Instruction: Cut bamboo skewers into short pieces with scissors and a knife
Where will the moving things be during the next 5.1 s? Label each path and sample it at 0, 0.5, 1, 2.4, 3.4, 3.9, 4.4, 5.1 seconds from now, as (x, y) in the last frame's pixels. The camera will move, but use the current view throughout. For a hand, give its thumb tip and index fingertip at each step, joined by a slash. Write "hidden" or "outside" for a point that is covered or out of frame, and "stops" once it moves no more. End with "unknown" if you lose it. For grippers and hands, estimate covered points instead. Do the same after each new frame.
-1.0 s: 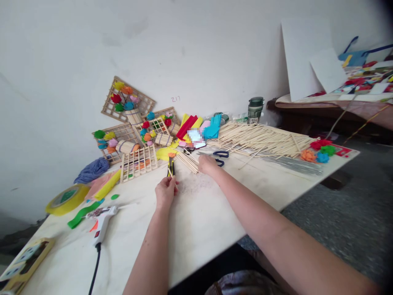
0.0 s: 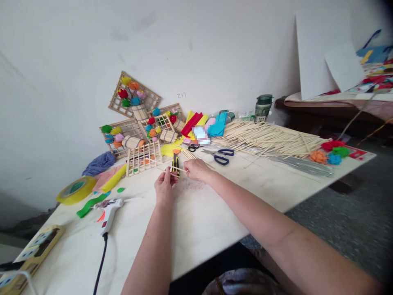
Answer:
short bamboo skewer piece: (171, 169) (173, 175) (174, 173) (174, 170) (173, 170) (166, 175) (166, 177) (163, 174)
long bamboo skewer: (179, 169) (171, 171) (171, 166) (171, 162) (170, 161) (161, 167) stops
left hand: (170, 169)/(174, 171) (176, 171)/(178, 173) (179, 173)/(179, 180) (180, 173)/(180, 178) (178, 173)/(178, 174) (168, 170)/(169, 172) (169, 172)/(170, 175) (166, 175)/(166, 179)
right hand: (188, 172)/(185, 171) (181, 182)/(179, 183) (180, 183)/(177, 184) (182, 184)/(181, 186) (179, 185)/(179, 185) (173, 178)/(169, 174) (182, 180)/(180, 168) (180, 172)/(181, 163)

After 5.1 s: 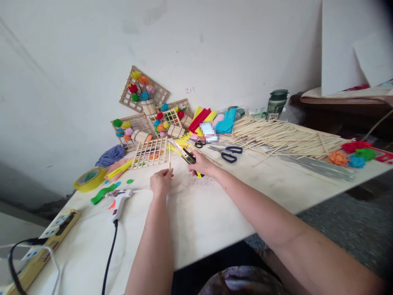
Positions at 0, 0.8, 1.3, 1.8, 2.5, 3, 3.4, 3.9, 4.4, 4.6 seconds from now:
yellow and black utility knife: (189, 159) (186, 166) (188, 171) (194, 177) stops
short bamboo skewer piece: (170, 168) (171, 170) (173, 174) (173, 174) (162, 177) hidden hidden hidden (164, 172) (163, 172)
long bamboo skewer: (170, 160) (172, 161) (178, 169) (179, 169) (178, 173) stops
left hand: (173, 169)/(172, 174) (172, 171)/(172, 175) (174, 174)/(174, 174) (176, 174)/(173, 174) (169, 175)/(164, 179) (172, 180)/(169, 179) (171, 180)/(169, 179) (166, 179)/(166, 178) (165, 173)/(165, 170) (176, 175)/(177, 175)
right hand: (186, 168)/(187, 158) (188, 170)/(190, 167) (193, 176)/(191, 173) (192, 180)/(191, 175) (192, 180)/(191, 176) (191, 180)/(190, 175) (189, 182)/(189, 177) stops

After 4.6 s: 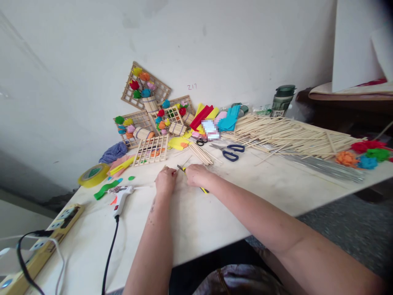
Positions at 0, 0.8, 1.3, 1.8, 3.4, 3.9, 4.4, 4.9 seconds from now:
left hand: (176, 173)/(177, 173) (173, 172)/(175, 172) (177, 173)/(177, 175) (178, 175)/(178, 174) (183, 176)/(180, 175) stops

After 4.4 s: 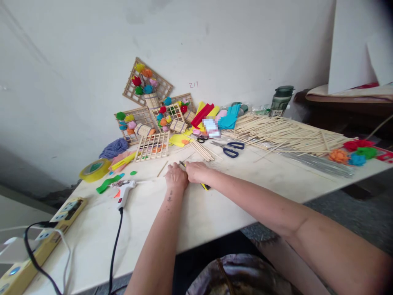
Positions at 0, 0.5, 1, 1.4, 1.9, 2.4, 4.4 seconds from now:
left hand: (182, 170)/(181, 170) (183, 171)/(182, 168) (181, 172)/(176, 164) stops

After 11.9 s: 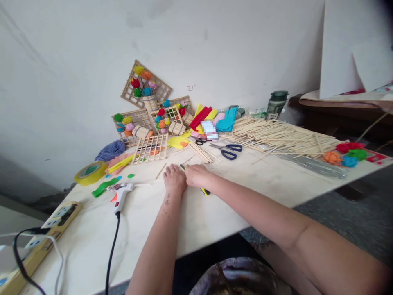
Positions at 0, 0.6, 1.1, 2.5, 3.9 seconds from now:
yellow and black utility knife: hidden (203, 175) (204, 167) (207, 159) (207, 159)
long bamboo skewer: (182, 166) (184, 167) (176, 165) (170, 145) hidden
roll of yellow tape: (91, 173) (91, 173) (91, 173) (91, 173) (129, 144)
left hand: (181, 173)/(176, 166) (177, 171)/(178, 172) (170, 172)/(167, 173) (168, 157)/(171, 161) (139, 155)/(130, 152)

